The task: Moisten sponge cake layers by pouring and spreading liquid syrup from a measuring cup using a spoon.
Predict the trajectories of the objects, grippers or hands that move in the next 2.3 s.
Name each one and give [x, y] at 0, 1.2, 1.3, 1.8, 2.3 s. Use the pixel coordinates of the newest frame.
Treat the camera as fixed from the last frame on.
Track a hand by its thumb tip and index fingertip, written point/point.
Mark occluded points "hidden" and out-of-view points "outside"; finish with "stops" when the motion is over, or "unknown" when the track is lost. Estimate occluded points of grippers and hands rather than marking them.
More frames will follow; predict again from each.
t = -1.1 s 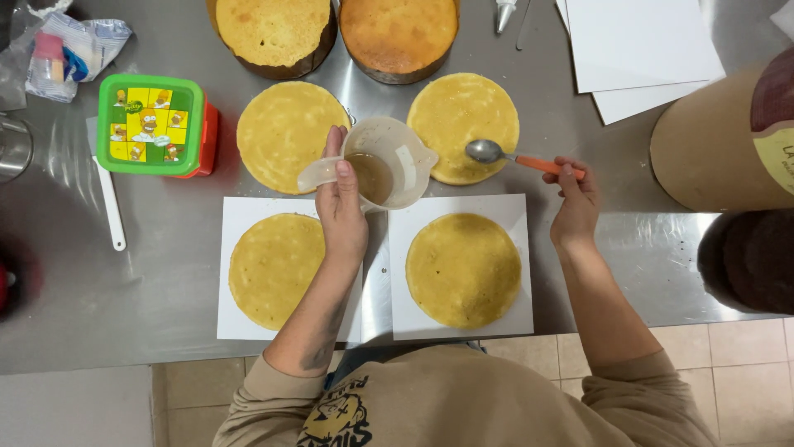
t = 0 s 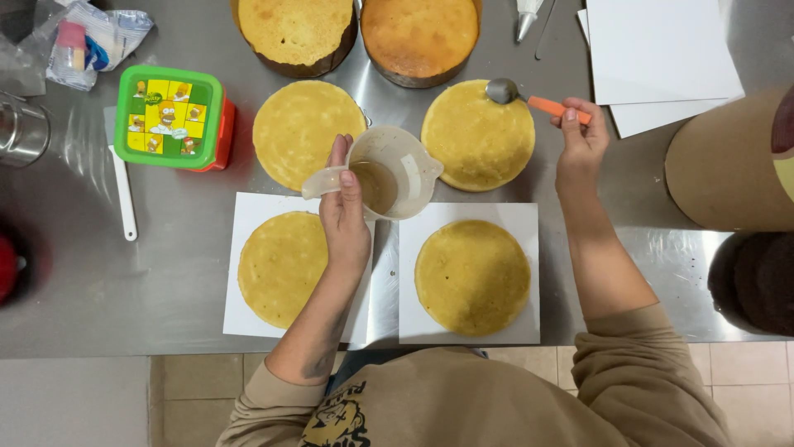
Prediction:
translucent plastic measuring cup: [388, 173] [491, 170] [530, 177] [696, 218] [701, 206]
metal spoon with orange handle: [536, 103] [635, 176] [660, 199] [774, 233] [747, 226]
left hand: [348, 175]/[339, 140] [449, 153]/[452, 121] [494, 157]/[494, 125] [670, 190]/[674, 168] [687, 174]/[683, 156]
right hand: [571, 109]/[567, 103] [701, 214]/[686, 200] [744, 238]/[725, 220] outside [759, 226]/[762, 221]

